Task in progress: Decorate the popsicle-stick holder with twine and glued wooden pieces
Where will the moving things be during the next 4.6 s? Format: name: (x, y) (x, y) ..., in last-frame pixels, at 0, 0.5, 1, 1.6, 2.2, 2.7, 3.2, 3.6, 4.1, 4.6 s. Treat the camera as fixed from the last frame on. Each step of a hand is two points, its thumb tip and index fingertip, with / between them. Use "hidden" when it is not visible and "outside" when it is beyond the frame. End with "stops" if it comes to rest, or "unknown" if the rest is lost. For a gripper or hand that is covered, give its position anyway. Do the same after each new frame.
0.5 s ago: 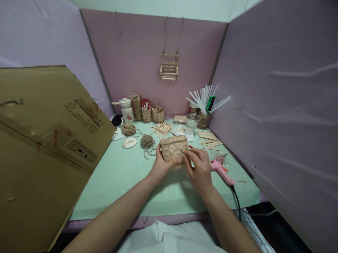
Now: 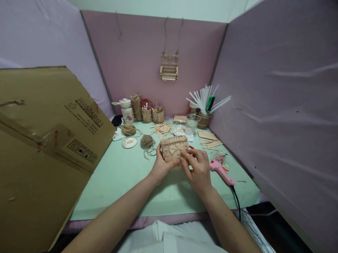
popsicle-stick holder with twine trim: (175, 152) (175, 152) (176, 153) (176, 152) (175, 152) (176, 152) (176, 152) (177, 152) (169, 145) (167, 145)
pink hot glue gun: (222, 172) (222, 172) (222, 172) (222, 172) (222, 172) (222, 172) (222, 172) (222, 172) (218, 168) (223, 162)
left hand: (181, 159)/(162, 142) (181, 160)/(163, 142) (180, 158)/(164, 143) (178, 157)/(166, 145) (179, 157)/(166, 145) (179, 157)/(167, 145) (178, 158)/(175, 145) (178, 158)/(174, 144) (171, 149)/(162, 139) (171, 149)/(160, 139)
right hand: (184, 158)/(181, 152) (185, 162)/(184, 151) (195, 162)/(201, 149) (189, 165)/(192, 151) (187, 165)/(190, 152) (186, 165)/(187, 153) (182, 168)/(186, 157) (184, 170)/(191, 159) (213, 171)/(220, 169) (223, 163)/(214, 162)

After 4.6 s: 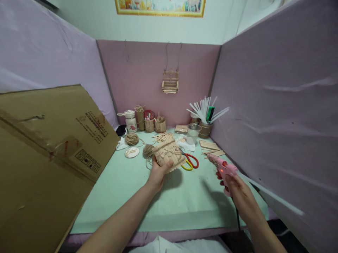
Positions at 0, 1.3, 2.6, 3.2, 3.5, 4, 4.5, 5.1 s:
popsicle-stick holder with twine trim: (169, 155) (170, 157) (169, 156) (169, 156) (176, 160) stops
pink hot glue gun: (225, 173) (206, 177) (206, 177) (218, 180) stops
left hand: (173, 159)/(162, 149) (176, 164)/(162, 150) (175, 163)/(158, 149) (172, 158)/(163, 150) (177, 164)/(169, 152) stops
right hand: (224, 174)/(217, 172) (208, 179)/(198, 177) (208, 181)/(199, 179) (216, 179)/(220, 173) (199, 165)/(193, 156) (193, 166)/(187, 160) (191, 170)/(186, 161) (196, 179)/(192, 166)

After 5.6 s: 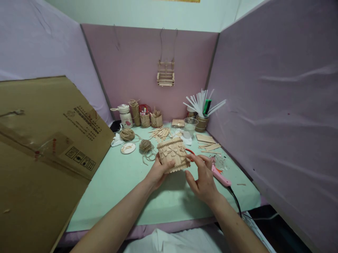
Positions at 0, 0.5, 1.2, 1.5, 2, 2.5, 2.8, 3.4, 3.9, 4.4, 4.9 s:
popsicle-stick holder with twine trim: (173, 155) (172, 156) (172, 156) (173, 156) (173, 156) (173, 157) (172, 157) (166, 152) stops
left hand: (175, 161)/(169, 147) (175, 161)/(169, 148) (175, 160)/(169, 149) (175, 161)/(170, 149) (175, 161)/(169, 150) (176, 162)/(165, 148) (177, 163)/(162, 148) (170, 155)/(154, 144) (169, 155)/(156, 144) (170, 157)/(158, 143) (171, 158)/(159, 145)
right hand: (188, 169)/(190, 154) (184, 170)/(185, 156) (183, 172)/(185, 156) (184, 173)/(185, 157) (183, 184)/(180, 179) (189, 174)/(186, 171) (179, 160)/(174, 157) unknown

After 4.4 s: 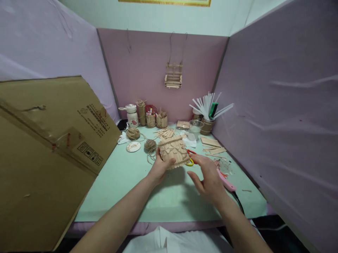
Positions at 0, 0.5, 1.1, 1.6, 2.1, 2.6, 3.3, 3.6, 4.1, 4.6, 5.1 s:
popsicle-stick holder with twine trim: (174, 153) (174, 153) (177, 153) (185, 155) (206, 143) (176, 154) (176, 158) (176, 161) stops
length of jute twine: (152, 157) (152, 157) (152, 157) (152, 157) (152, 157) (152, 157) (152, 157) (152, 157) (151, 157) (141, 159) (142, 184)
left hand: (175, 157)/(164, 143) (176, 159)/(164, 145) (171, 158)/(176, 150) (175, 155)/(173, 148) (154, 141)/(152, 143) (173, 162)/(166, 142) (175, 173)/(163, 141) (173, 179)/(163, 142) (144, 153)/(145, 154) (139, 154)/(139, 154) (144, 197)/(144, 189)
right hand: (190, 170)/(190, 157) (182, 170)/(182, 157) (195, 164)/(203, 150) (190, 160)/(197, 150) (217, 150)/(214, 144) (181, 162)/(189, 148) (185, 165)/(194, 150) (182, 168)/(191, 151) (169, 188)/(163, 186) (142, 202)/(136, 205) (148, 195)/(152, 175)

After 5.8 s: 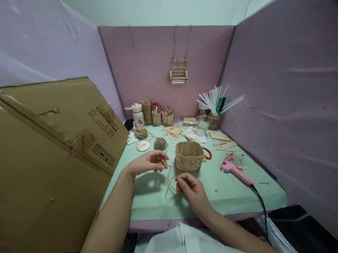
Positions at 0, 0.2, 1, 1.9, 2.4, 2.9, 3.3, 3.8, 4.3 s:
popsicle-stick holder with twine trim: (189, 157) (189, 157) (187, 149) (189, 151) (191, 153) (190, 153) (191, 153) (187, 151) (182, 147)
length of jute twine: (171, 181) (174, 182) (184, 169) (191, 163) (190, 165) (191, 164) (187, 166) (189, 163) (185, 158)
left hand: (166, 169)/(169, 160) (176, 168)/(173, 147) (187, 154)/(181, 146) (185, 154)/(184, 148) (186, 156)/(186, 150) (186, 153)/(185, 148) (189, 154)/(186, 150) (184, 150)/(183, 147) (179, 147)/(178, 143)
right hand: (177, 178)/(177, 184) (183, 178)/(182, 184) (191, 174)/(190, 175) (200, 166)/(197, 166) (200, 167)/(197, 170) (199, 165)/(197, 160) (190, 156)/(190, 158) (236, 145)/(233, 147) unknown

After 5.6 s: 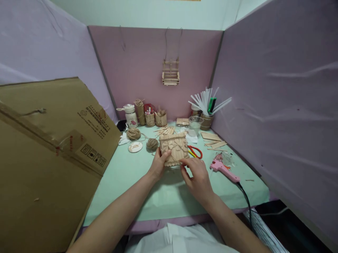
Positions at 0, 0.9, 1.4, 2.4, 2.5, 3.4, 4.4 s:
length of jute twine: (175, 163) (181, 159) (181, 161) (178, 160) (176, 162) (172, 168) (172, 168)
right hand: (184, 166)/(180, 163) (192, 157)/(189, 158) (192, 154)/(191, 156) (184, 162)/(184, 163) (181, 165)/(180, 165) (174, 169)/(172, 173) (172, 173)/(170, 166)

